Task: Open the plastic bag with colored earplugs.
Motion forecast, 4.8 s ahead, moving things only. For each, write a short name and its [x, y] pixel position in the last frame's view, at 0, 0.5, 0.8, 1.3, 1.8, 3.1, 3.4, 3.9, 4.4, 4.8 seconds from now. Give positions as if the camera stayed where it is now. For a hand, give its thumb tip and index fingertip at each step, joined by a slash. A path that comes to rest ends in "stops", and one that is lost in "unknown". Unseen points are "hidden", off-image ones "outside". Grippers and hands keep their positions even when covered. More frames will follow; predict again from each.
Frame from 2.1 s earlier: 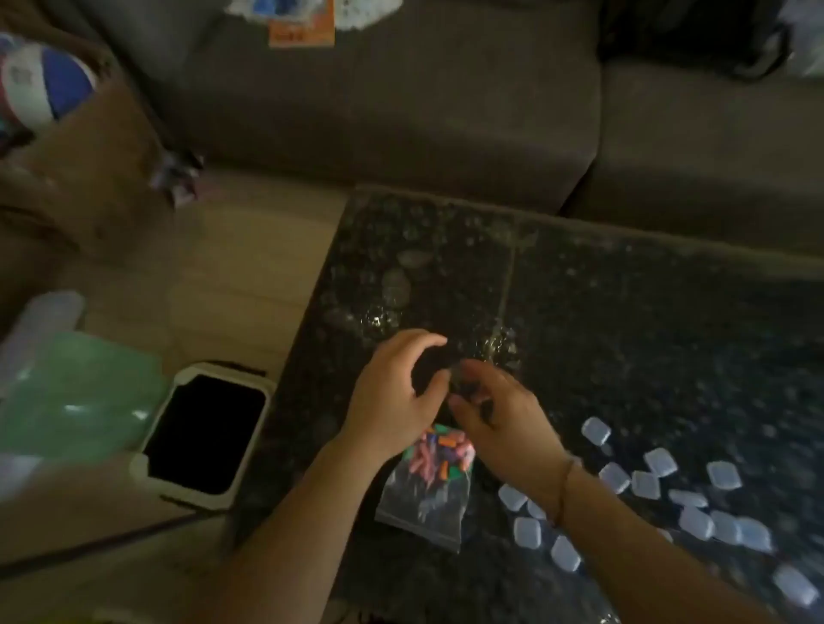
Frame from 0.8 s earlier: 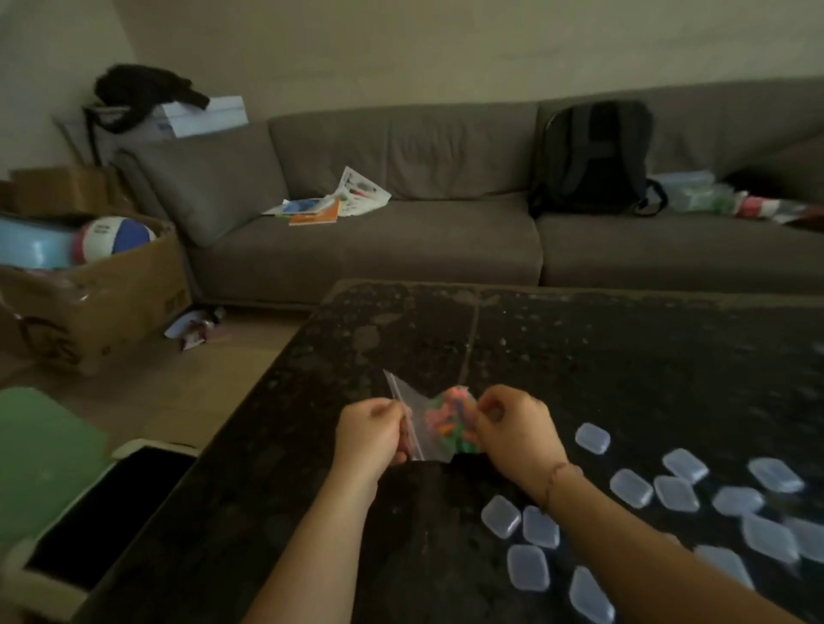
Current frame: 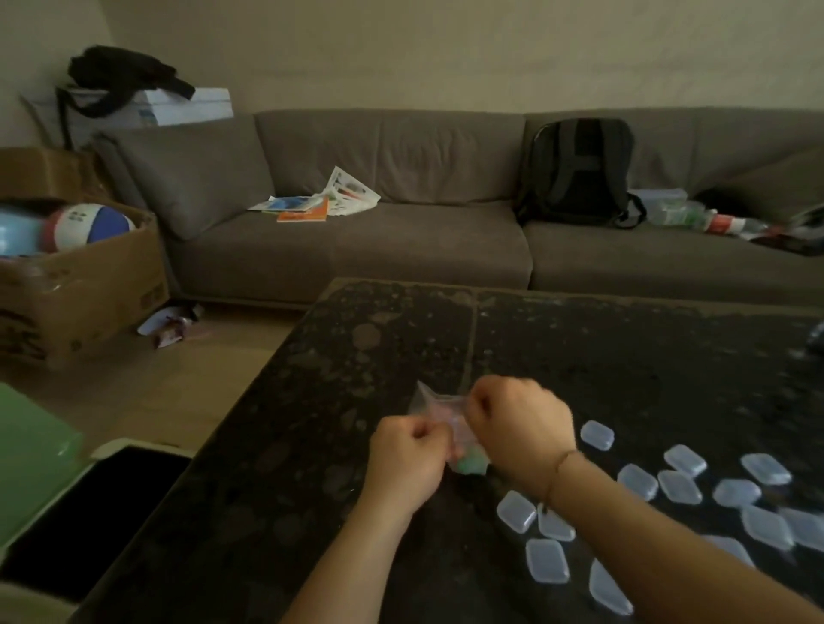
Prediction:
clear zip bag of colored earplugs: [453, 431] [427, 441] [419, 454] [429, 472] [477, 524] [413, 451] [419, 445] [408, 460] [411, 460] [446, 457]
left hand: [446, 426]/[458, 449] [423, 412]/[400, 377] [394, 416]/[385, 460] [357, 411]/[359, 438] [437, 457]/[443, 485] [362, 408]/[370, 407] [362, 412]/[369, 407] [346, 410]/[353, 406] [391, 518]/[345, 396] [364, 441]/[349, 382]
right hand: [466, 392]/[472, 409] [451, 434]/[444, 405] [442, 443]/[449, 403] [475, 424]/[455, 409] [525, 471]/[499, 460] [495, 411]/[482, 408] [493, 412]/[482, 410] [476, 438]/[469, 440] [474, 465]/[468, 463] [487, 508]/[470, 484]

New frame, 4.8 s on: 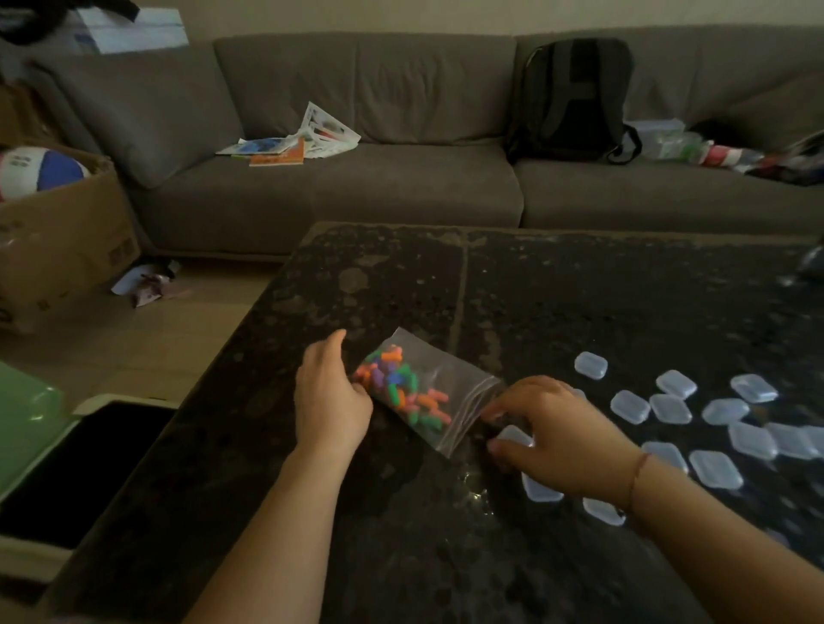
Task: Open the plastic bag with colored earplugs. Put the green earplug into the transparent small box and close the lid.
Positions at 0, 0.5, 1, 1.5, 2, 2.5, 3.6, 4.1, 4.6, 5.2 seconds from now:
small transparent lidded box: [514, 441] [526, 410] [527, 386] [525, 387] [535, 371] [522, 378] [362, 364] [351, 371] [372, 374] [385, 376]
left hand: [356, 382]/[337, 323] [441, 364]/[440, 350] [509, 358]/[537, 372] [518, 370]/[536, 383] [506, 355]/[549, 363] [522, 371]/[539, 377] [357, 341]/[381, 346] [342, 345]/[370, 354] [351, 342]/[394, 356] [365, 347]/[406, 355]
right hand: [484, 437]/[467, 416] [517, 427]/[505, 361] [547, 400]/[543, 384] [542, 404]/[533, 393] [552, 384]/[536, 337] [541, 389]/[532, 378] [467, 429]/[456, 415] [409, 420]/[418, 407] [440, 412]/[447, 412] [388, 382]/[397, 370]

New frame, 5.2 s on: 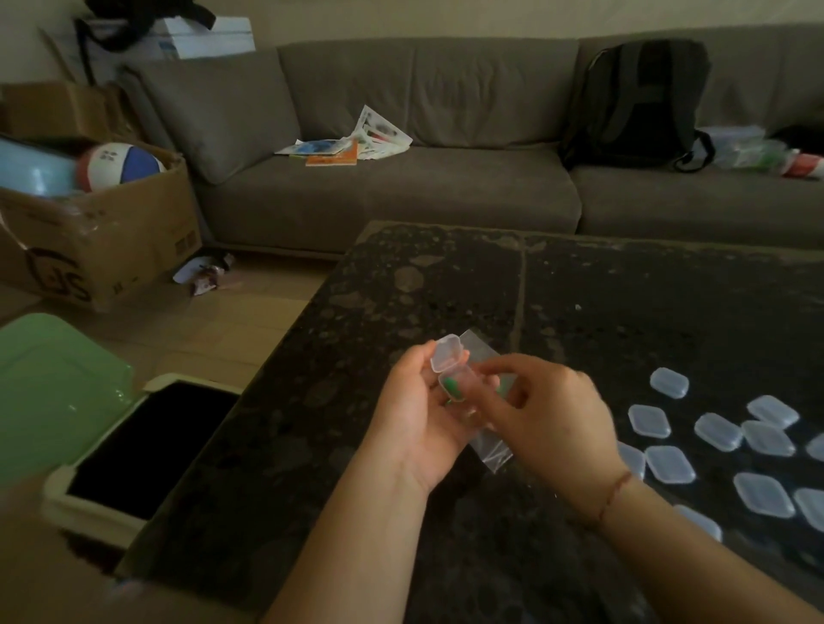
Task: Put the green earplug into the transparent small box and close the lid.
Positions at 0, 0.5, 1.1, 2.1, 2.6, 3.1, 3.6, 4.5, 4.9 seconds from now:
clear zip bag of colored earplugs: [483, 401] [480, 393] [464, 384] [493, 383] stops
small transparent lidded box: [455, 376] [427, 384] [415, 392] [436, 380] [547, 422] [553, 428] [563, 429] [593, 362] [594, 361]
green foam earplug: [451, 385] [431, 389] [418, 400] [435, 391] [538, 430] [547, 435] hidden hidden hidden
green foam earplug: hidden hidden hidden [536, 414] [554, 427] [566, 436] hidden hidden hidden
left hand: [436, 344]/[476, 356] [410, 353]/[446, 364] [396, 363]/[437, 364] [413, 349]/[457, 355] [537, 379]/[568, 394] [539, 387]/[570, 403] [562, 407]/[580, 405] [570, 401]/[577, 404] [575, 409]/[577, 409]
right hand: [465, 382]/[470, 370] [493, 440]/[485, 408] [456, 431]/[456, 407] [547, 432]/[540, 412] [556, 458]/[543, 435] [571, 452]/[568, 435] [576, 467]/[560, 408] [596, 370]/[595, 356] [623, 426]/[634, 406]

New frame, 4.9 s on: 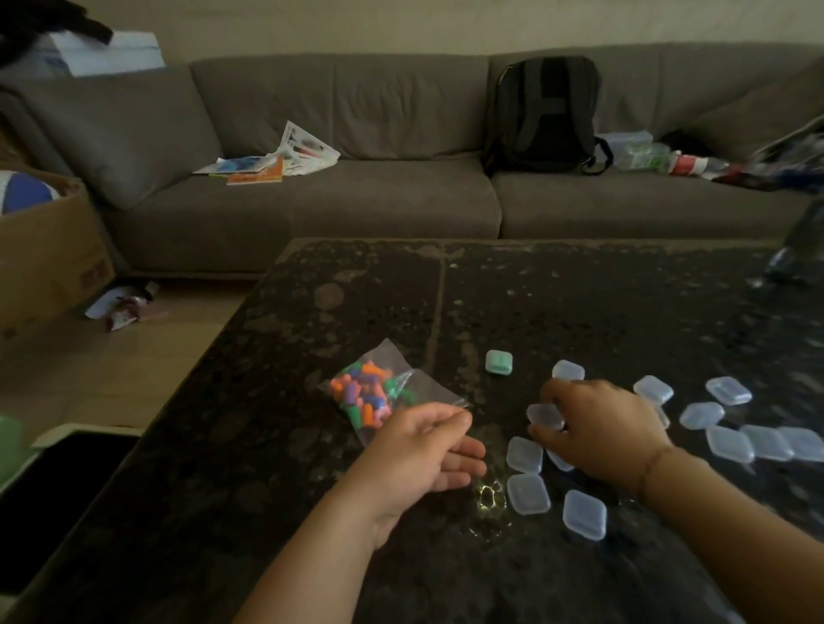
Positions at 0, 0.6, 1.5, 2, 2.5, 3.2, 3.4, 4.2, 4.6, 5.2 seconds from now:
clear zip bag of colored earplugs: [386, 391] [386, 391] [386, 391] [386, 391] [386, 391] [393, 406] [384, 404] [384, 409] [374, 425] [374, 427]
small transparent lidded box: [546, 416] [471, 419] [468, 426] [486, 446] [486, 482] [335, 380] [291, 356] [309, 360] [291, 373] [278, 365]
left hand: [468, 412]/[475, 411] [458, 405]/[503, 404] [445, 414]/[486, 404] [466, 426]/[513, 428] [488, 459]/[525, 464] [344, 352]/[352, 352] [321, 346]/[307, 335] [342, 363]/[346, 354] [321, 388]/[323, 383] [292, 341]/[291, 334]
right hand: [523, 420]/[534, 399] [483, 446]/[473, 419] [483, 450]/[478, 437] [483, 457]/[471, 419] [482, 448]/[473, 427] [426, 457]/[397, 412] [407, 432]/[415, 436] [435, 461]/[422, 442] [437, 462]/[412, 449] [409, 454]/[400, 412]

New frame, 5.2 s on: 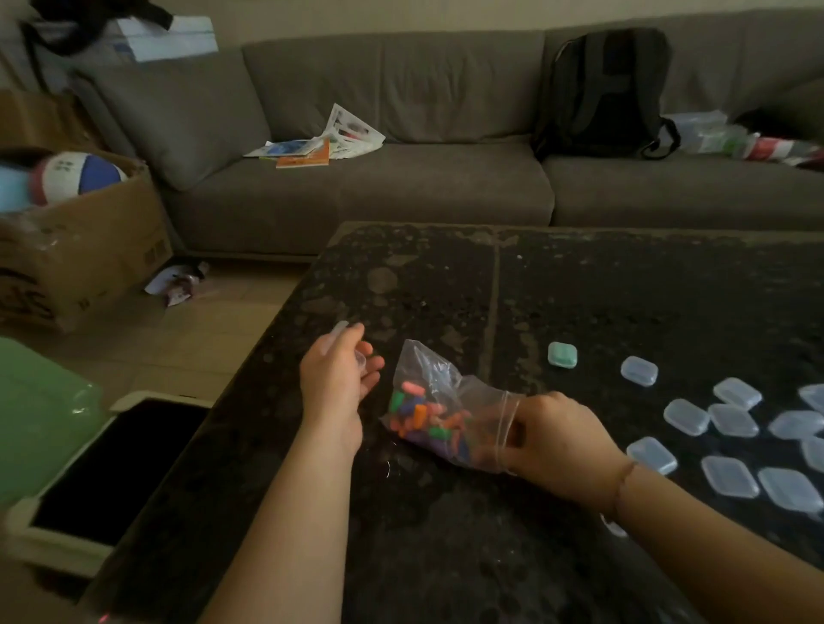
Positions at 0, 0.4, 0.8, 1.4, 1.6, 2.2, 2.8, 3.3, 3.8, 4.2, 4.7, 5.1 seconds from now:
clear zip bag of colored earplugs: [447, 414] [460, 416] [444, 393] [444, 393] [444, 393] [444, 393] [469, 411] [476, 416] [460, 396] stops
small transparent lidded box: [348, 347] [373, 354] [400, 375] [532, 393] [528, 394] [405, 377] [394, 378] [407, 380] [525, 421] [545, 428] [553, 436] [562, 440]
green foam earplug: hidden hidden [533, 412] [538, 406] [523, 412] [401, 391] [392, 391] [403, 393] [517, 431] [540, 439] [544, 443] hidden
green foam earplug: hidden hidden hidden hidden hidden hidden hidden hidden [542, 421] [551, 430] [560, 440] hidden
left hand: [360, 324]/[359, 317] [348, 305]/[387, 324] [375, 320]/[420, 344] [512, 338]/[566, 380] [508, 342]/[564, 383] [365, 326]/[420, 348] [351, 332]/[407, 350] [365, 333]/[422, 351] [499, 355]/[552, 387] [518, 363]/[564, 390] [569, 415]/[566, 387] [582, 458]/[538, 353]
right hand: [475, 443]/[465, 401] [477, 438]/[463, 409] [533, 416]/[528, 410] [531, 434]/[529, 408] [520, 439]/[513, 415] [502, 431]/[490, 425] [463, 432]/[473, 401] [502, 425]/[498, 406] [545, 415]/[542, 420] [543, 419]/[557, 431] [607, 367]/[581, 372] [573, 430]/[558, 408]

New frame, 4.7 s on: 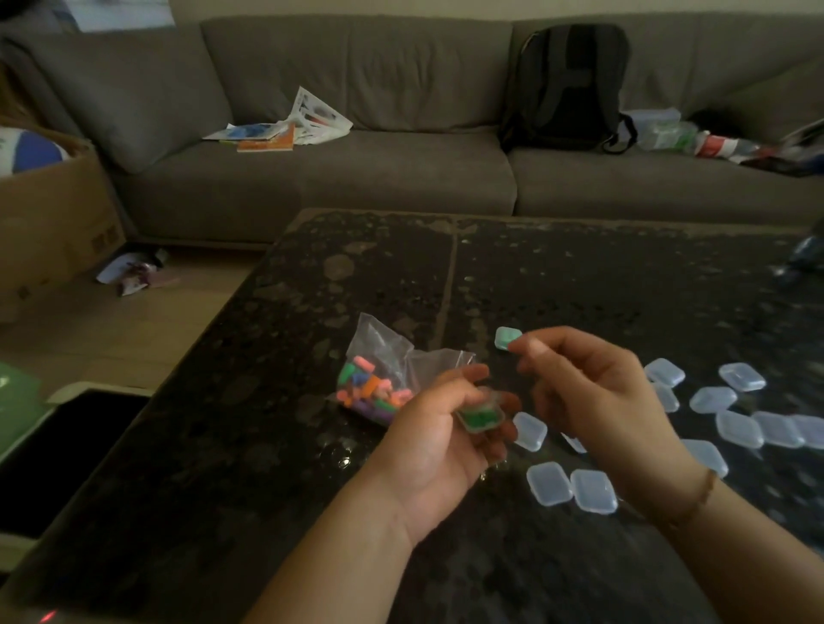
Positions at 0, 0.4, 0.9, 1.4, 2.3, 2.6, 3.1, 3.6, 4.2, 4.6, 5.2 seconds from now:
clear zip bag of colored earplugs: [390, 377] [390, 377] [390, 377] [390, 377] [390, 377] [390, 377] [390, 377] [390, 377] [389, 393] [384, 393] [366, 394]
small transparent lidded box: [479, 412] [488, 415] [543, 352] [506, 362] stops
small transparent lidded box: [577, 351] [577, 351] [577, 351] [579, 350] [490, 384] [492, 377] [497, 387] [377, 358] [292, 372] [296, 376] [302, 389]
left hand: [494, 391]/[497, 366] [509, 433]/[475, 334] [529, 414]/[517, 375] [534, 409]/[548, 396] [477, 366]/[515, 367] [479, 374]/[510, 369] [492, 384]/[503, 382] [397, 342]/[410, 329] [299, 339]/[316, 339] [301, 343]/[317, 346] [308, 355]/[323, 360]
right hand: [528, 344]/[505, 350] [498, 406]/[485, 385] [546, 346]/[551, 339] [564, 347]/[572, 320] [488, 414]/[480, 356] [500, 390]/[502, 374] [508, 382]/[507, 385] [516, 383]/[511, 375] [415, 402]/[403, 400] [398, 408]/[391, 380] [367, 406]/[385, 395]

